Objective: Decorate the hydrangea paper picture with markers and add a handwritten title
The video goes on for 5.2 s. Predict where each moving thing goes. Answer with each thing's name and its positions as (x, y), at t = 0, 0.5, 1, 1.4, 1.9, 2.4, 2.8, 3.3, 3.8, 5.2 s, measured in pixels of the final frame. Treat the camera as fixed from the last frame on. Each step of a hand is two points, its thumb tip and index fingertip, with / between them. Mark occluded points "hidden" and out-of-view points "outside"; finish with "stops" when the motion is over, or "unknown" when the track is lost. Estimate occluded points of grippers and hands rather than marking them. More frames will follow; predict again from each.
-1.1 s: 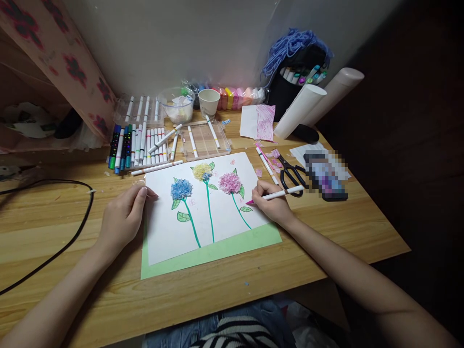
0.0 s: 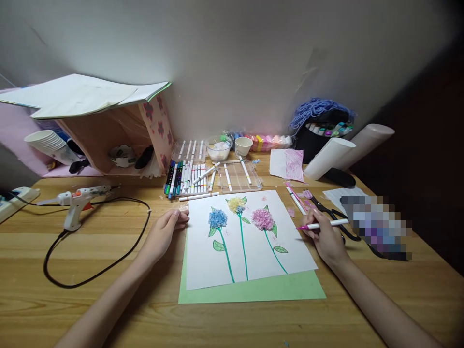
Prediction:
white marker with pink tip: (324, 224) (328, 226) (321, 223) (322, 224) (327, 225) (386, 216) (332, 246) (330, 246) (317, 252) (326, 265)
white paper with hydrangea picture: (243, 235) (243, 235) (243, 235) (243, 235) (257, 237) (253, 236) stops
left hand: (183, 210)/(186, 220) (183, 211)/(188, 222) (186, 216)/(188, 224) (190, 215)/(191, 221) (202, 223)/(203, 229) (210, 232)/(211, 234) (273, 249)/(269, 253) (279, 251)/(277, 254) (280, 258)/(280, 266) (286, 266)/(282, 273)
right hand: (310, 209)/(311, 224) (315, 210)/(314, 226) (303, 211)/(303, 220) (299, 215)/(297, 215) (320, 210)/(304, 207) (359, 211)/(367, 208) (331, 232)/(306, 245) (327, 234)/(304, 246) (308, 248)/(291, 258) (293, 255)/(286, 260)

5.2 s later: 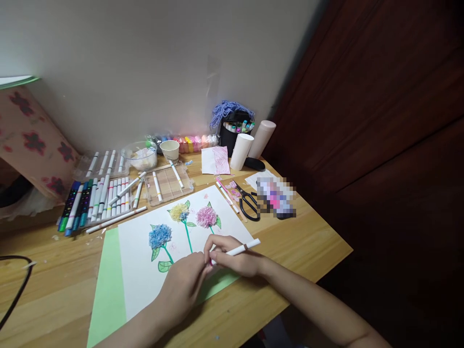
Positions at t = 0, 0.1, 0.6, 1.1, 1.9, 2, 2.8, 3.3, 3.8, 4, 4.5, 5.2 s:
white marker with pink tip: (236, 251) (237, 253) (240, 296) (248, 249) (160, 224) (157, 230) (153, 226) (125, 217) (74, 215) (84, 213) (94, 208) hidden
left hand: (209, 266)/(209, 273) (212, 269)/(212, 278) (207, 309)/outside (110, 269)/(112, 290) (112, 242)/(121, 248) (114, 241)/(122, 246) (117, 244)/(122, 245) (86, 247)/(100, 255) (57, 232)/(64, 236) (72, 229)/(69, 225) (89, 234)/(99, 225) (97, 233)/(103, 225)
right hand: (208, 255)/(206, 261) (210, 259)/(205, 265) (208, 311)/(193, 336) (216, 249)/(214, 245) (133, 235)/(132, 234) (133, 237)/(130, 236) (117, 238)/(128, 237) (93, 245)/(92, 239) (110, 221)/(109, 201) (109, 224)/(110, 200) (111, 218)/(106, 201) (131, 191)/(128, 195)

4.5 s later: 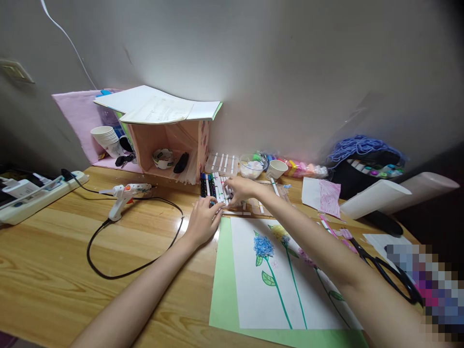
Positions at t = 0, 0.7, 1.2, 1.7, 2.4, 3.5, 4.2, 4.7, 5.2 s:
left hand: (221, 211)/(225, 207) (221, 212)/(225, 207) (222, 213)/(223, 205) (220, 211)/(222, 204) (215, 206)/(216, 199) (219, 209)/(221, 196) (222, 212)/(224, 200) (209, 205)/(207, 195) (206, 204)/(207, 195)
right hand: (228, 205)/(224, 189) (242, 189)/(238, 191) (239, 204)/(235, 196) (240, 192)/(235, 192) (262, 181)/(255, 182) (292, 183)/(286, 185) (244, 196)/(236, 189) (212, 201)/(212, 191) (208, 205)/(211, 192)

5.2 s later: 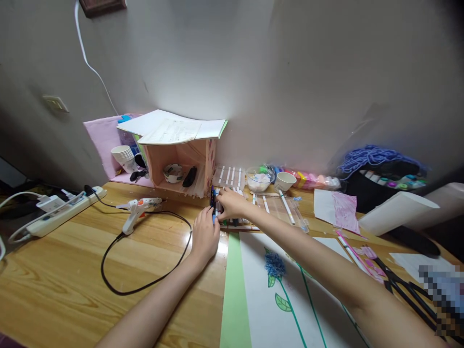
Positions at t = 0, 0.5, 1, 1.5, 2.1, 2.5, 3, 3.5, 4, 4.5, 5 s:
white marker with blue tip: hidden (217, 204) (278, 244) (415, 325) (319, 327) stops
left hand: (215, 218)/(216, 209) (214, 217)/(214, 202) (254, 250)/(251, 247) (256, 284)/(250, 297) (266, 264)/(259, 268) stops
right hand: (217, 219)/(219, 205) (216, 202)/(214, 203) (276, 238)/(282, 241) (372, 303)/(353, 297) (291, 310)/(292, 310) (292, 311)/(294, 310) (292, 309)/(293, 308) (293, 310)/(293, 308) (293, 313)/(293, 311) stops

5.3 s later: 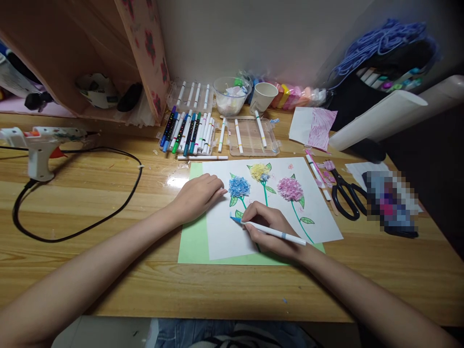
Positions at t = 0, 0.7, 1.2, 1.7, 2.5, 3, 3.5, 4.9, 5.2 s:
white marker with blue tip: (268, 231) (268, 231) (267, 228) (269, 231) (308, 226) (296, 232) (298, 231) (299, 233) (353, 211)
left hand: (226, 191)/(220, 194) (227, 191)/(221, 194) (227, 191)/(220, 194) (227, 191)/(220, 195) (227, 195)/(218, 205) stops
right hand: (246, 226)/(247, 226) (247, 226)/(248, 227) (247, 222)/(247, 222) (246, 226)/(249, 227) (280, 219)/(288, 222) (273, 227)/(291, 237) (273, 227)/(290, 236) (275, 227)/(293, 235) (326, 200)/(321, 202)

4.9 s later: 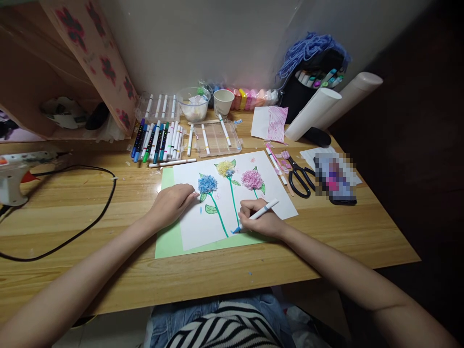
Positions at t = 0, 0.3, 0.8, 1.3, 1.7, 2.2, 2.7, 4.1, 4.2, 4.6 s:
white marker with blue tip: (255, 217) (289, 191) (299, 210) (297, 210) (298, 211) (297, 209) (312, 209) stops
right hand: (237, 215)/(251, 219) (269, 186)/(269, 188) (273, 206)/(290, 216) (276, 207)/(290, 214) (275, 207)/(291, 215) (275, 206)/(290, 214) (288, 202)/(303, 214) stops

